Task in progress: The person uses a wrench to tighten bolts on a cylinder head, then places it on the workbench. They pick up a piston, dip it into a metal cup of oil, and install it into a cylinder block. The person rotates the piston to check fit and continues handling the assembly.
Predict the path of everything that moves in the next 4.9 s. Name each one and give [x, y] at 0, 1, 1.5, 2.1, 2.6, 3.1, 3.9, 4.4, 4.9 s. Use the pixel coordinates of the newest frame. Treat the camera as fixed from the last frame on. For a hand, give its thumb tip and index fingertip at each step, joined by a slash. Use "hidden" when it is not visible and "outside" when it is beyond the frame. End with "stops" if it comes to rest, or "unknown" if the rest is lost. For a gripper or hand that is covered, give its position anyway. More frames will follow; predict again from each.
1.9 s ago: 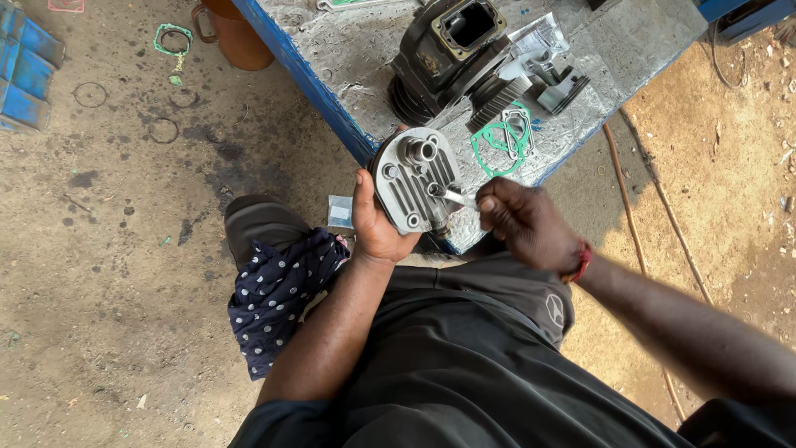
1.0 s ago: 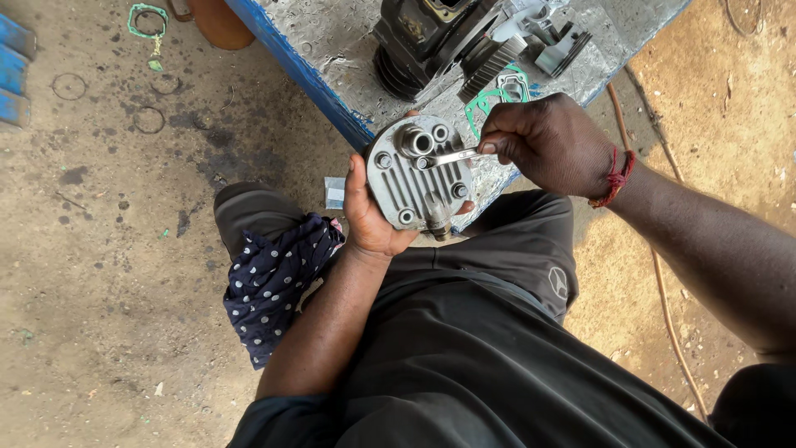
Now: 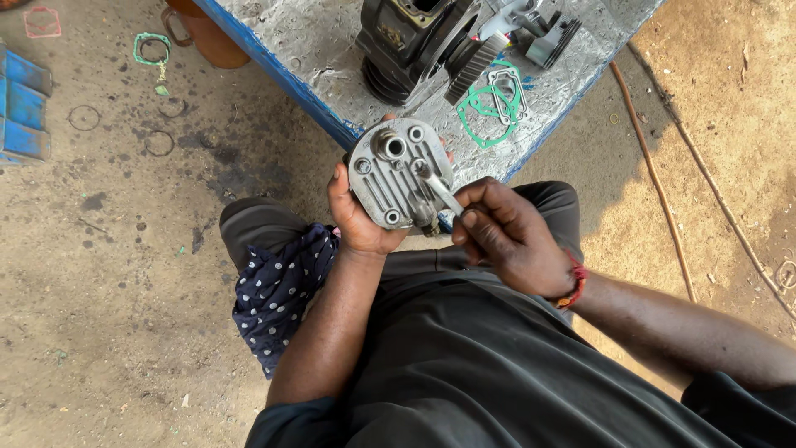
finned metal cylinder head: [398, 173] [408, 182] [404, 181] [414, 186] [416, 188] [405, 187] [403, 185] [394, 181] [404, 186]
steel ring wrench: [455, 207] [481, 191] [520, 150] [454, 144] [451, 139] [457, 132] [464, 194] [456, 189] [451, 161]
long dark bolt: [444, 189] [453, 196] [470, 163] [444, 151] [441, 147] [451, 159] [440, 201] [431, 194] [443, 203]
left hand: [334, 161]/[389, 123] [340, 171]/[400, 129] [337, 174]/[393, 130] [352, 172]/[407, 140] [356, 173]/[407, 146] [342, 171]/[405, 132] [342, 173]/[394, 139] [335, 174]/[384, 139] [343, 172]/[400, 138]
right hand: [470, 215]/[455, 210] [453, 214]/[465, 181] [485, 174]/[492, 162] [447, 162]/[449, 145] [443, 160]/[453, 143] [469, 163]/[467, 152] [444, 215]/[449, 193] [464, 199]/[460, 193] [462, 158]/[460, 148]

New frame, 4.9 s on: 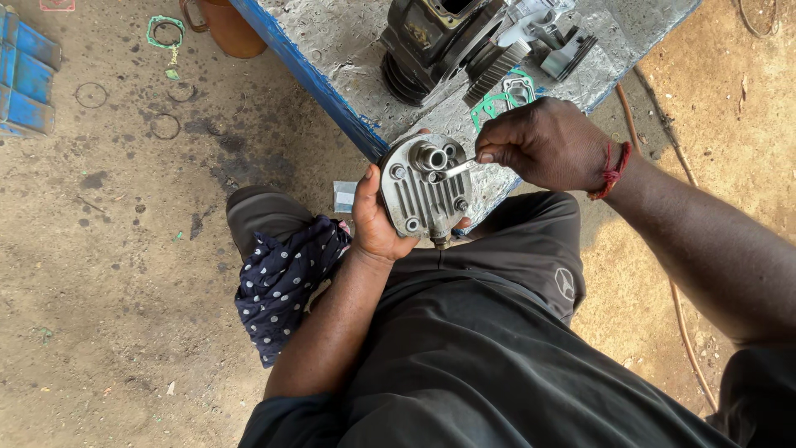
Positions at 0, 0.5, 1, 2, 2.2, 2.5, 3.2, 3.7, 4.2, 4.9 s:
finned metal cylinder head: [424, 184] [410, 157] [426, 165] [448, 176] [448, 176] [447, 180] [458, 176] [450, 173] [394, 161] [408, 177]
steel ring wrench: [473, 163] [455, 181] [484, 136] [501, 149] [502, 150] [501, 155] [518, 163] [503, 172] [486, 142] [483, 123]
long dark bolt: [461, 204] [463, 192] [465, 179] [483, 193] [483, 191] [481, 196] hidden hidden [431, 165] [447, 184]
left hand: [366, 164]/[423, 137] [352, 160]/[395, 116] [369, 163]/[417, 112] [436, 192]/[442, 136] [437, 190]/[440, 131] [435, 188]/[444, 137] [450, 192]/[453, 130] [447, 193]/[438, 137] [367, 169]/[388, 135] [383, 175]/[402, 152]
right hand: [484, 161]/[482, 152] [461, 179]/[463, 189] [487, 138]/[499, 124] [498, 150]/[510, 143] [500, 151]/[507, 147] [500, 157]/[518, 152] [503, 178]/[520, 171] [494, 178]/[511, 181] [482, 149]/[484, 144] [449, 200]/[445, 172]

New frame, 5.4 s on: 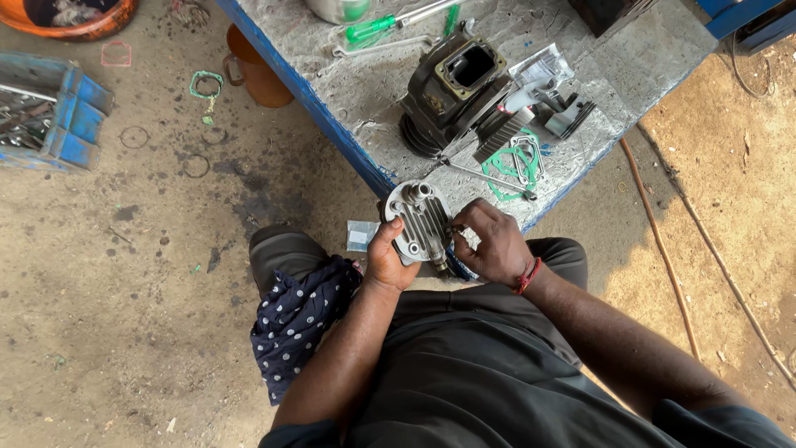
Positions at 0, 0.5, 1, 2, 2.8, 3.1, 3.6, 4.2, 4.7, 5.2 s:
finned metal cylinder head: [417, 221] [428, 226] [414, 226] [409, 211] [411, 187] [444, 158] [528, 86] outside outside outside
left hand: [396, 218]/[413, 201] [414, 230]/[409, 188] [412, 238]/[411, 183] [385, 192]/[400, 166] [404, 185]/[402, 175] unknown
right hand: [460, 236]/[458, 222] [455, 188]/[448, 179] [417, 218]/[411, 204] outside outside [530, 116]/[521, 130] unknown

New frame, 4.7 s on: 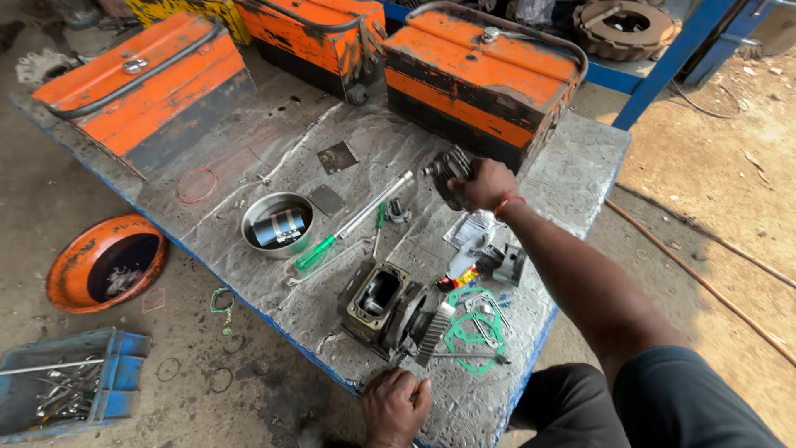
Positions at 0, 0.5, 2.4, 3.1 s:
finned metal cylinder head: [453, 175] [431, 183] [444, 202] [444, 202]
right hand: [452, 181]/[470, 178] [444, 187]/[445, 178] unknown

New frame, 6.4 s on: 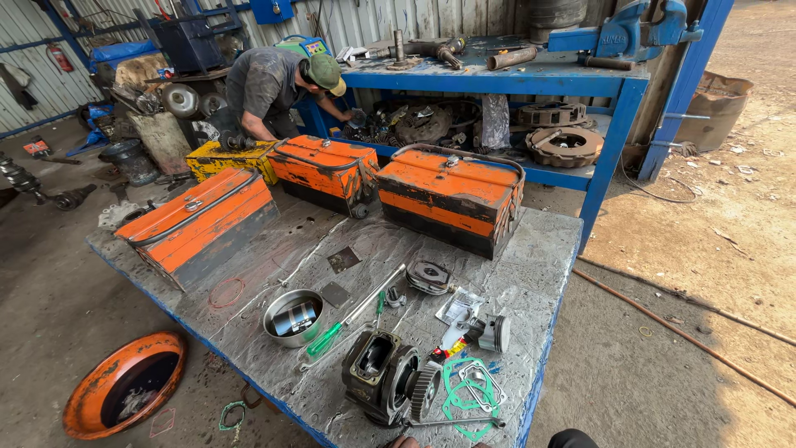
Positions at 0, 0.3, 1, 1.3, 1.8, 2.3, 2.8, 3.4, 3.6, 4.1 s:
slim silver spanner: [327, 347] [327, 347] [327, 347] [327, 347] [327, 347] [327, 347] [327, 347] [327, 347] [327, 347] [348, 321]

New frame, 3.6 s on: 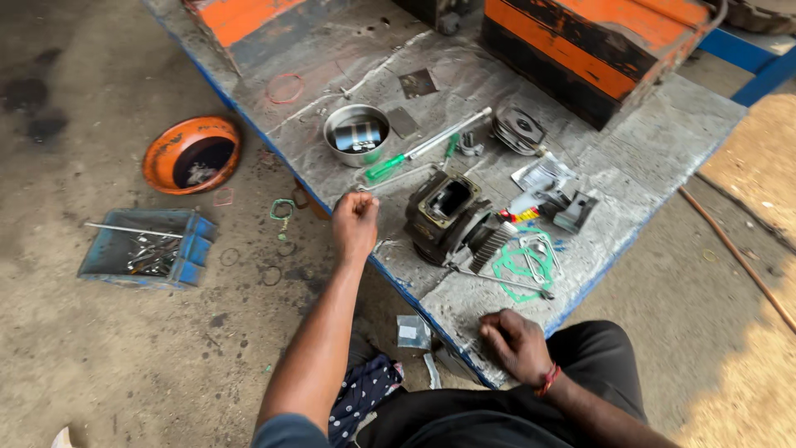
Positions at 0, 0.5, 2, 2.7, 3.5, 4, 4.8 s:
round metal cup: [357, 134] [357, 134] [330, 152] [373, 202] [383, 205] [383, 205] [390, 212]
shiny piston ring compressor sleeve: [357, 137] [357, 137] [320, 156] [364, 219] [368, 218] [336, 232] [268, 229]
long green-handled screwdriver: [419, 149] [425, 134] [446, 130] stops
slim silver spanner: [400, 175] [417, 152] [454, 164] [454, 164] [454, 164] [454, 164] hidden
left hand: [374, 202]/[370, 204] [375, 191]/[352, 165] [330, 171]/[316, 175] [365, 203]/[326, 194] [387, 187]/[346, 170] [350, 202]/[329, 174] [340, 216]/[325, 198]
right hand: [485, 326]/[485, 319] [469, 335]/[484, 334] [470, 331]/[472, 327] [474, 334]/[475, 327] [477, 333]/[478, 328] [485, 303]/[485, 303] [412, 191]/[401, 187]

